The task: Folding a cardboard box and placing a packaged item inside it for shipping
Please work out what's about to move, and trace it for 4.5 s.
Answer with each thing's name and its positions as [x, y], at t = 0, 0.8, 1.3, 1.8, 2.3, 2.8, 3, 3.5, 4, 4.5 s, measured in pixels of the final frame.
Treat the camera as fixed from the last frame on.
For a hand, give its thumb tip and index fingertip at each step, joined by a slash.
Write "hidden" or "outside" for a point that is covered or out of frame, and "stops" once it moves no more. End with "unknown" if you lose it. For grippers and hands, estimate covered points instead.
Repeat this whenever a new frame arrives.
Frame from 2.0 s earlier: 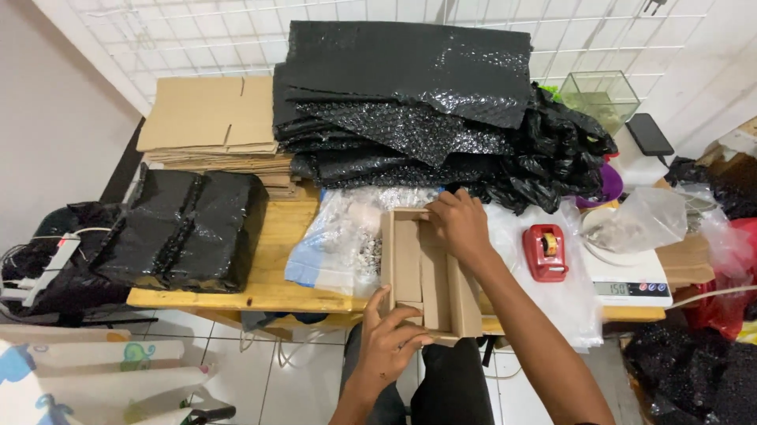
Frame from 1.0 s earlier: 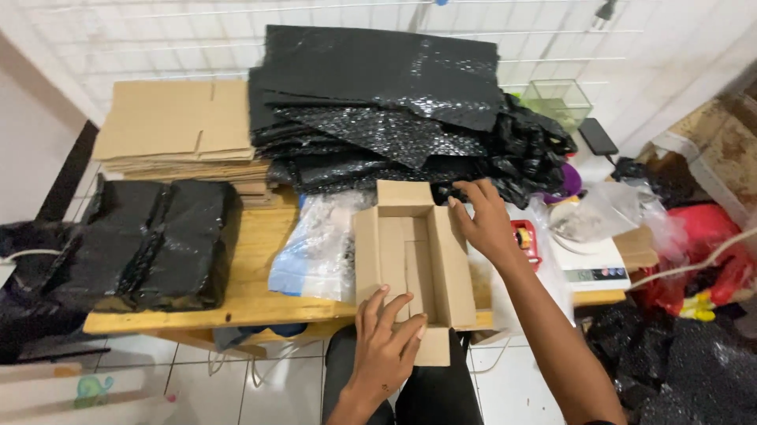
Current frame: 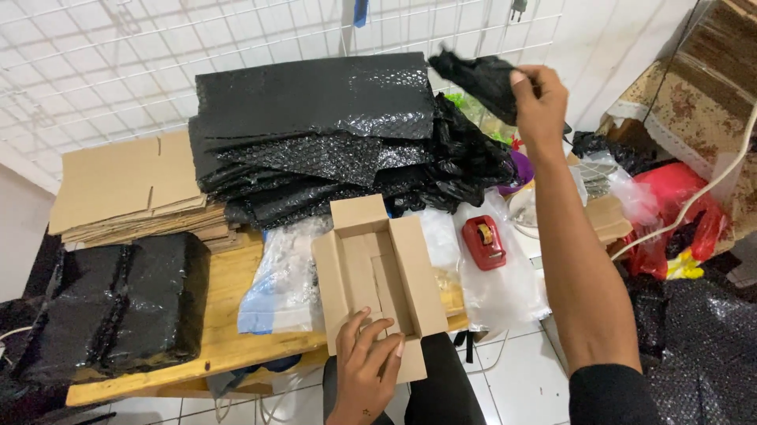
small open cardboard box: [377, 281] [328, 300] stops
black plastic bag: [485, 83] [356, 264] [380, 275] [354, 292] [364, 302] [375, 320] [372, 325] [369, 311] [370, 314] [380, 302]
left hand: [399, 348]/[403, 342] [291, 268]/[277, 250] [311, 291]/[309, 273] [332, 304]/[329, 308] [326, 319]/[315, 332] [337, 309]/[318, 263] [334, 295]/[340, 274] [316, 294]/[313, 295] [303, 285]/[306, 287] [300, 284]/[306, 285]
right hand: [518, 78]/[513, 74] [433, 260]/[428, 255] [448, 239]/[447, 243] [362, 272]/[359, 272] [367, 248]/[356, 255] [351, 273]/[338, 262] [360, 273]/[350, 260] [429, 287]/[422, 275] [437, 272]/[416, 261] [457, 245]/[444, 238]

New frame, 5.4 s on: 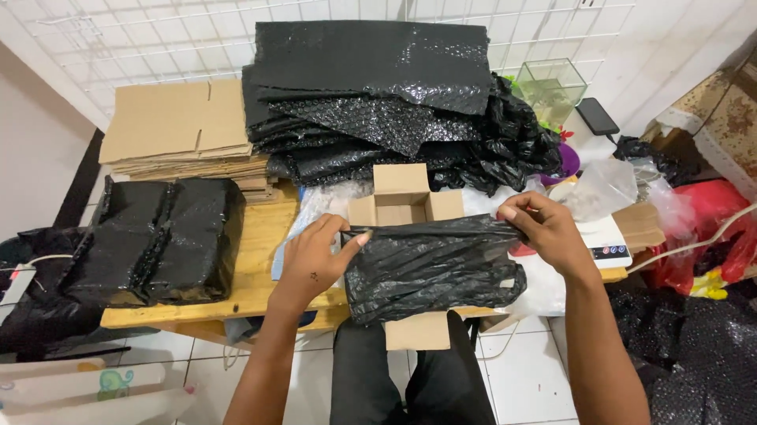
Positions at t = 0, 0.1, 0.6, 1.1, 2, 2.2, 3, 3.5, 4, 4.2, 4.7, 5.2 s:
black plastic bag: [431, 268] [432, 266] [427, 250] [423, 232] [423, 227] [424, 229] [426, 231] [426, 233] [426, 241] [428, 247] [428, 244] [463, 251]
left hand: [362, 236]/[347, 236] [362, 234]/[350, 239] [361, 216]/[351, 212] [369, 293]/[361, 264] [344, 278]/[351, 269] [355, 279]/[348, 271] [345, 278]/[342, 264] [339, 281]/[345, 261] [363, 284]/[352, 243] [379, 300]/[354, 255] [376, 299]/[363, 260] [411, 273]/[408, 243]
right hand: [508, 211]/[503, 209] [514, 203]/[508, 206] [507, 210]/[507, 213] [497, 188]/[497, 186] [504, 257]/[509, 244] [499, 268]/[500, 238] [509, 255]/[521, 252] [525, 266]/[532, 263] [531, 290]/[507, 260] [528, 301]/[515, 279] [491, 285]/[492, 226] [536, 294]/[529, 225]

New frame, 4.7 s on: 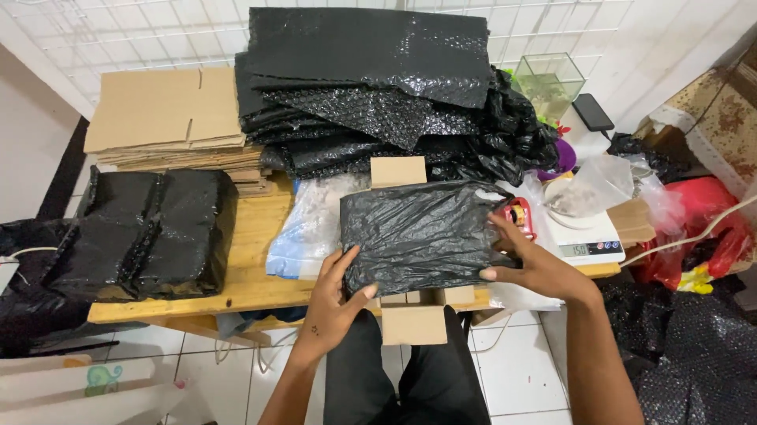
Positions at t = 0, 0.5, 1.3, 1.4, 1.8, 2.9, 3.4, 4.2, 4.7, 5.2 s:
black plastic bag: [423, 236] [461, 242] [458, 237] [459, 234] [458, 232] [452, 233] [460, 225] [471, 216] stops
clear plastic bag of small pale pieces: [591, 189] [591, 189] [591, 189] [591, 189] [591, 189] [591, 189] [591, 189] [575, 189] [581, 191] [592, 184]
left hand: [372, 289]/[360, 251] [408, 264]/[406, 234] [437, 230]/[444, 207] [443, 224]/[448, 203] [447, 219]/[438, 196] [443, 209]/[430, 188] [517, 206]/[514, 190] [561, 188]/[553, 193] [567, 183]/[568, 184] [588, 165]/[577, 159]
right hand: [487, 276]/[488, 217] [531, 285]/[525, 217] [509, 263]/[512, 230] [515, 254]/[524, 222] [463, 264]/[465, 230] [465, 251]/[469, 220] [579, 234]/[579, 219] [590, 197]/[584, 189] [593, 201]/[594, 186] [633, 188]/[625, 171]

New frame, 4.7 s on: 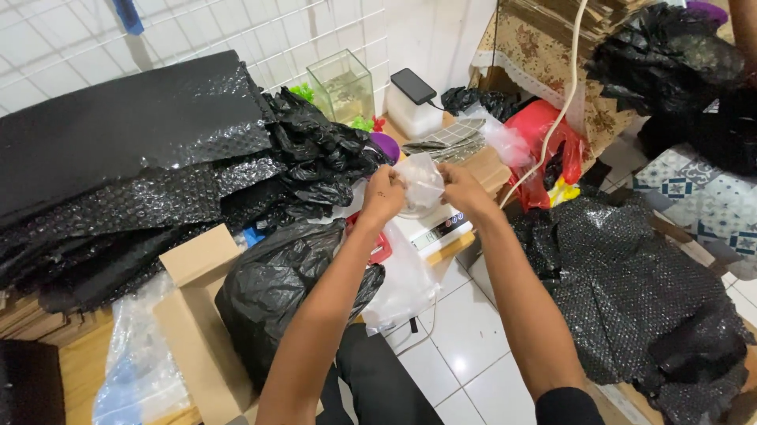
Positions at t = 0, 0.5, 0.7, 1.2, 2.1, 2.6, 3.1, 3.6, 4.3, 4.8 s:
left hand: [401, 183]/[405, 181] [408, 161]/[399, 156] [406, 164]/[400, 154] [403, 147]/[401, 135] [382, 128]/[391, 124] [389, 131]/[390, 126] [390, 138]/[393, 131] [388, 134]/[391, 128] [387, 131]/[391, 136] [382, 121]/[393, 130]
right hand: [431, 190]/[428, 172] [449, 171]/[437, 156] [442, 168]/[436, 151] [440, 149]/[446, 137] [445, 133]/[446, 128] [450, 134]/[445, 127] [457, 128]/[451, 122] [462, 131]/[458, 125] [459, 126]/[455, 117] [456, 126]/[455, 122]

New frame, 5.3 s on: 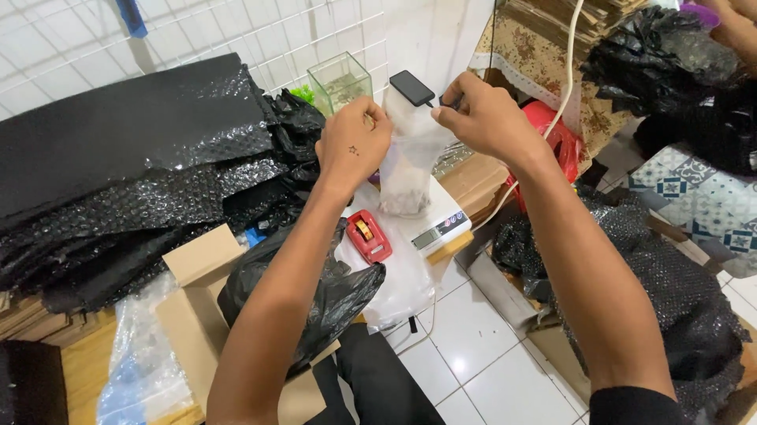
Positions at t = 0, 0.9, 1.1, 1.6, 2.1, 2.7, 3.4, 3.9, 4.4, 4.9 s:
clear plastic bag of small pale pieces: [409, 169] [411, 165] [408, 169] [413, 166] [416, 168] [416, 170] [382, 198] [322, 251] [241, 309] [210, 370]
left hand: [383, 123]/[381, 132] [382, 123]/[379, 132] [376, 127]/[383, 132] [397, 123]/[377, 112] [400, 195]/[389, 172] [392, 175]/[380, 186] [358, 215]/[352, 197] [286, 291]/[312, 303] [185, 375]/[232, 379] [143, 423]/[184, 420]
right hand: [441, 116]/[452, 107] [448, 124]/[444, 117] [452, 123]/[443, 117] [449, 120]/[443, 111] [439, 170]/[451, 137] [442, 165]/[437, 172] [419, 191]/[408, 205] [365, 232]/[360, 255] [295, 264]/[302, 291] [262, 311]/[273, 271]

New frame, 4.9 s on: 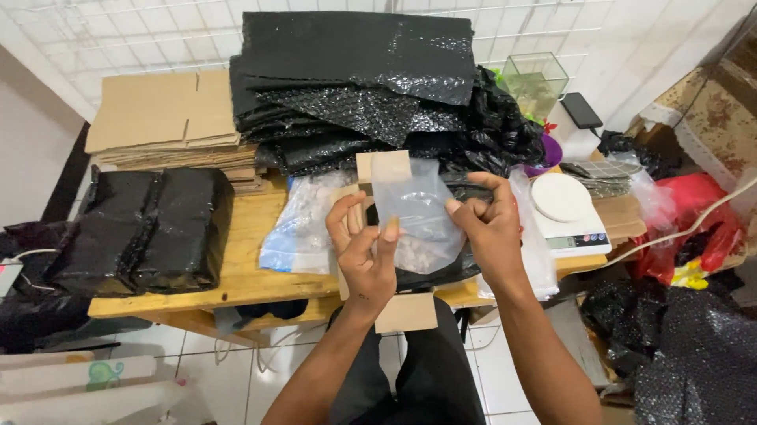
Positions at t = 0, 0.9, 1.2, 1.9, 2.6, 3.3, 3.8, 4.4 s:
clear plastic bag of small pale pieces: [416, 222] [392, 259] [392, 253] [401, 262] [401, 262] [397, 271] [397, 265] [398, 261]
left hand: [397, 221]/[403, 239] [354, 205]/[377, 227] [353, 205]/[373, 219] [393, 289]/[378, 224] [385, 272]/[369, 235] [378, 258]/[369, 248] [388, 253]/[370, 243] [377, 251]/[358, 237]
right hand: [455, 205]/[471, 182] [414, 316]/[399, 261] [406, 291]/[408, 252] [435, 271]/[427, 257] [430, 267]/[436, 249] [430, 283]/[421, 257] [429, 269]/[417, 245] [439, 271]/[426, 255]

